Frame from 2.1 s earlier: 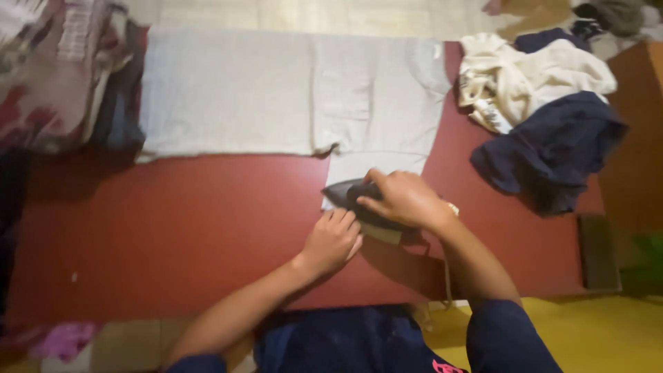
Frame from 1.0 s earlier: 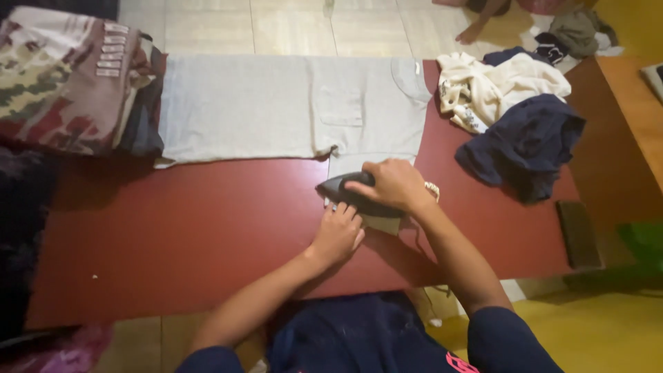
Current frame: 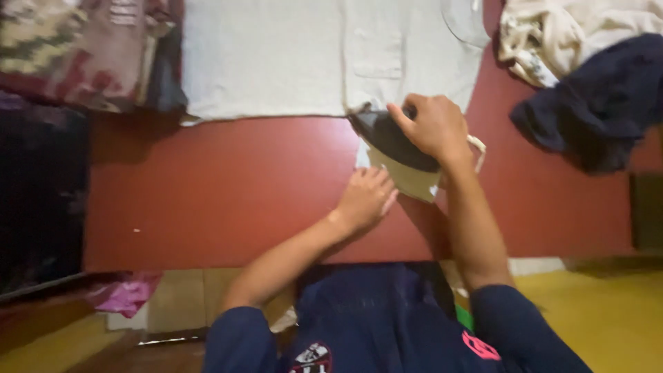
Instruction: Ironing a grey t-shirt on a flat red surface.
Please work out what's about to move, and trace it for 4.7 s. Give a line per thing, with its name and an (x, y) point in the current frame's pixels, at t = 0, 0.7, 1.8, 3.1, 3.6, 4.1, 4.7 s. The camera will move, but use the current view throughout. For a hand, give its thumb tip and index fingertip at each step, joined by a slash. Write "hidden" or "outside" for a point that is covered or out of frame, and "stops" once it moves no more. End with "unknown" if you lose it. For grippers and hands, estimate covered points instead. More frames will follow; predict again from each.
black clothes iron: (395, 137) (395, 136) (401, 154) (396, 145) (392, 150) (393, 145) (396, 138)
right hand: (389, 108)/(406, 114) (390, 113)/(407, 114) (397, 145)/(415, 137) (390, 133)/(409, 127) (388, 137)/(407, 133) (390, 132)/(412, 130) (392, 127)/(412, 123)

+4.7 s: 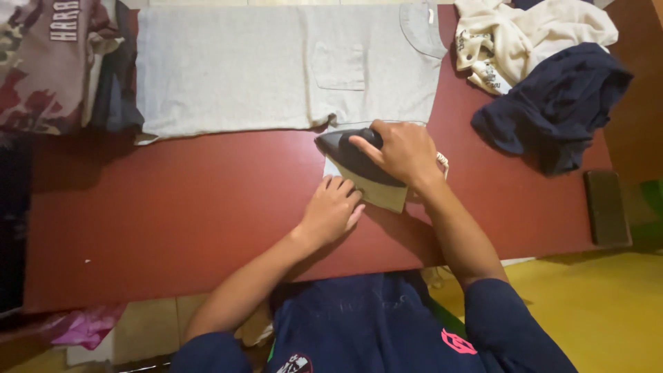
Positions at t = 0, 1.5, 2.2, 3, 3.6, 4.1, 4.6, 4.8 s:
black clothes iron: (363, 154) (363, 159) (372, 170) (378, 165) (369, 179) (369, 172) (381, 182) (366, 179)
right hand: (357, 144)/(377, 140) (357, 144)/(375, 140) (366, 157)/(382, 154) (369, 151)/(386, 150) (364, 165)/(380, 162) (365, 158)/(380, 152) (375, 173)/(387, 169) (362, 167)/(379, 163)

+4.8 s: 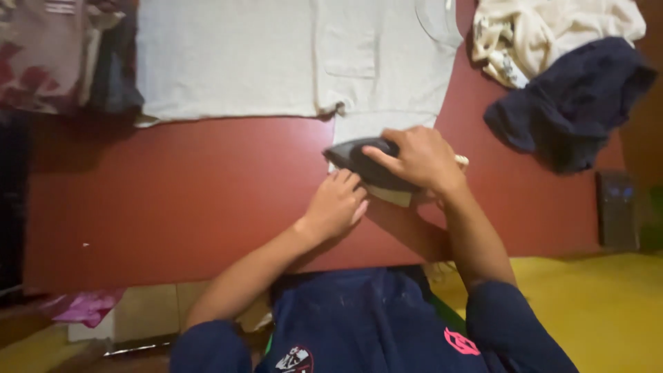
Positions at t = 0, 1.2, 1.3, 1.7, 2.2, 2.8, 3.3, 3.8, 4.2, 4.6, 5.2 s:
black clothes iron: (373, 164) (389, 161) (384, 163) (383, 150) (379, 158) (376, 150) (376, 156) (376, 161) (379, 157) (379, 161) (384, 155)
right hand: (369, 150)/(387, 147) (382, 148)/(393, 142) (379, 154)/(390, 147) (371, 134)/(391, 136) (367, 143)/(385, 142) (363, 135)/(382, 135) (365, 145)/(386, 142) (365, 151)/(386, 150) (369, 152)/(385, 147) (371, 152)/(383, 145) (376, 143)/(388, 136)

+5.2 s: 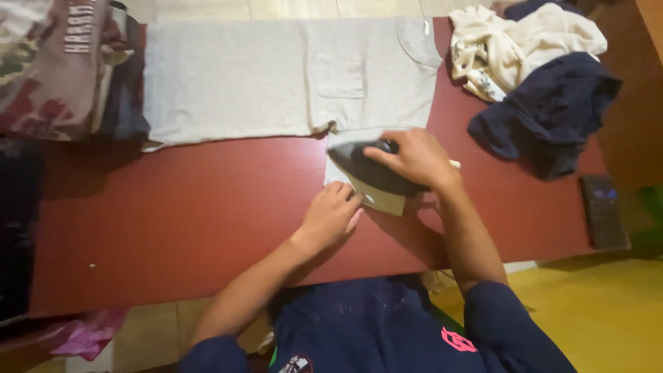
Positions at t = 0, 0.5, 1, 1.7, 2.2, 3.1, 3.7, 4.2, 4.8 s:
black clothes iron: (376, 167) (368, 163) (376, 165) (363, 172) (365, 167) (367, 170) (368, 173) (375, 176) (373, 164)
right hand: (368, 156)/(380, 149) (362, 149)/(373, 142) (370, 154)/(380, 147) (359, 162)/(369, 154) (361, 154)/(372, 150) (362, 158)/(373, 152) (362, 158)/(373, 153) (368, 168)/(377, 161) (368, 150)/(373, 134)

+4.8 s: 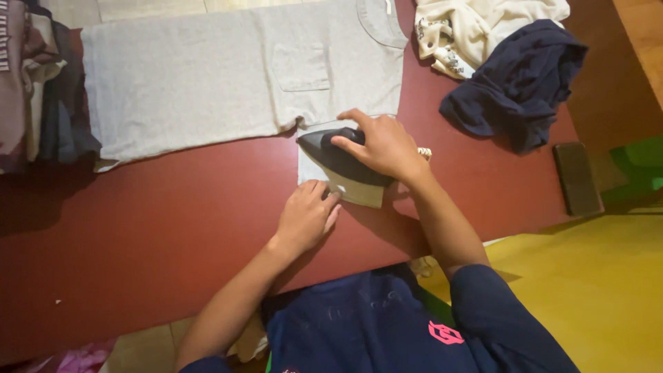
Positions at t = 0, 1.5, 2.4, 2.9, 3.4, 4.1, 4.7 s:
black clothes iron: (345, 156) (338, 166) (351, 158) (340, 173) (338, 155) (338, 167) (345, 161)
right hand: (338, 143)/(342, 124) (332, 157)/(331, 144) (341, 142)/(346, 133) (335, 166)/(335, 152) (329, 142)/(331, 131) (330, 152)/(333, 142) (333, 147)/(337, 136)

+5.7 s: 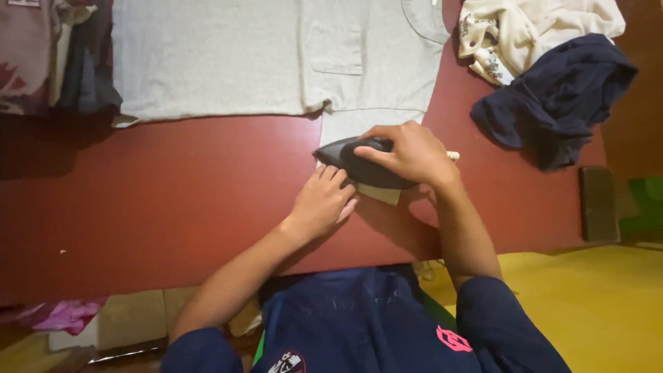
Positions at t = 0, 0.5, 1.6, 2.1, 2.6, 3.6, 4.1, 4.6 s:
black clothes iron: (365, 163) (367, 147) (361, 153) (361, 152) (358, 158) (355, 159) (361, 155) (366, 150)
right hand: (359, 152)/(362, 139) (363, 132)/(365, 121) (356, 134)/(358, 126) (356, 134)/(358, 126) (354, 142)/(356, 131) (351, 147)/(354, 135) (354, 140)/(358, 129) (361, 136)/(364, 124)

